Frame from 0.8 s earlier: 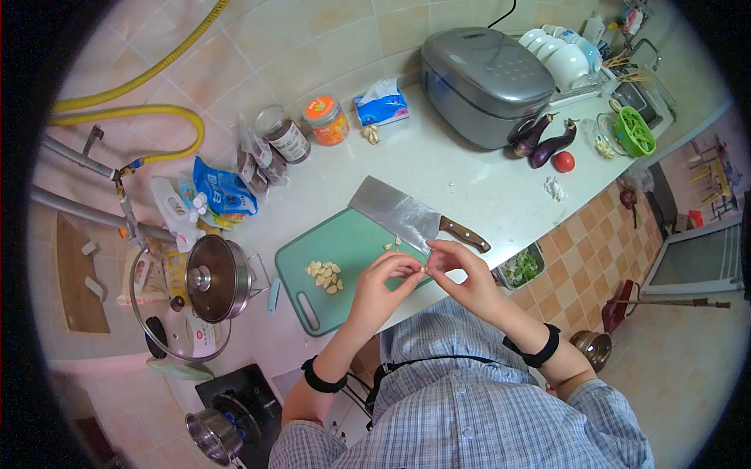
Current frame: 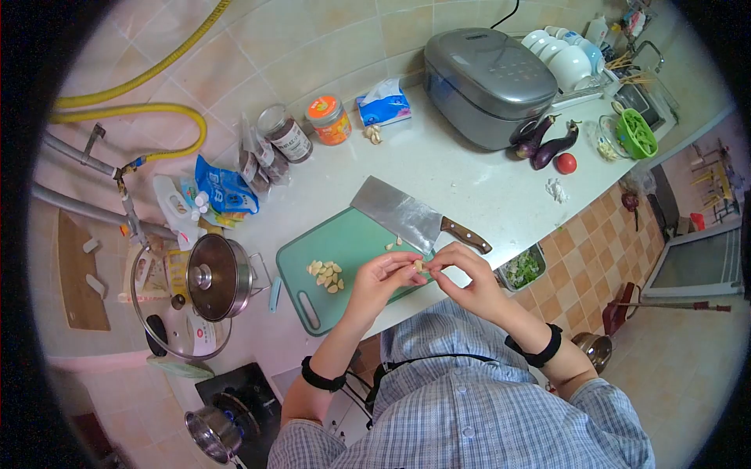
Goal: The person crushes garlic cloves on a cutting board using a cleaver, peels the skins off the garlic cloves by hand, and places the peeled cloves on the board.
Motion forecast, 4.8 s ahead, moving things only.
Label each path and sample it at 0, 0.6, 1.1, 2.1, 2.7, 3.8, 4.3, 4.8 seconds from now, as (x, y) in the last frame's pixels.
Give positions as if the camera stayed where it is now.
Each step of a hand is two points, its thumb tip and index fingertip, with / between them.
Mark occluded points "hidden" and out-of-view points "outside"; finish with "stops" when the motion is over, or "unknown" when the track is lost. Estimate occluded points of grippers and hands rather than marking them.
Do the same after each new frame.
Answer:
garlic clove: (419, 266) (421, 262) (441, 269) hidden hidden hidden hidden hidden
garlic clove: hidden hidden hidden (390, 263) (409, 269) (373, 298) (371, 295) (371, 288)
left hand: (413, 267)/(420, 258) (417, 264)/(425, 254) (441, 271)/(443, 254) (392, 265)/(389, 258) (409, 274)/(406, 268) (371, 307)/(365, 299) (367, 303)/(371, 289) (368, 293)/(375, 282)
right hand: (438, 278)/(432, 266) (441, 265)/(437, 259) (450, 276)/(449, 265) (547, 271)/(548, 261) (445, 270)/(441, 261) (381, 298)/(380, 292) (382, 296)/(380, 291) (389, 300)/(386, 293)

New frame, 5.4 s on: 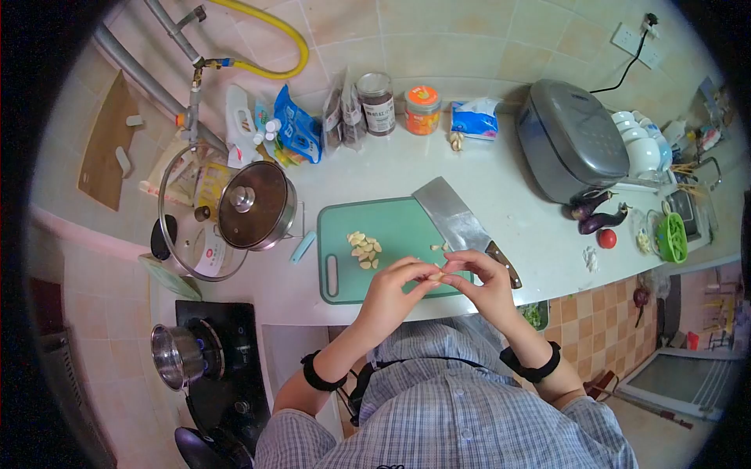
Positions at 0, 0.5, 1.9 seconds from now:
left hand: (435, 284)/(436, 272) (441, 287)/(440, 274) (432, 268)/(440, 263)

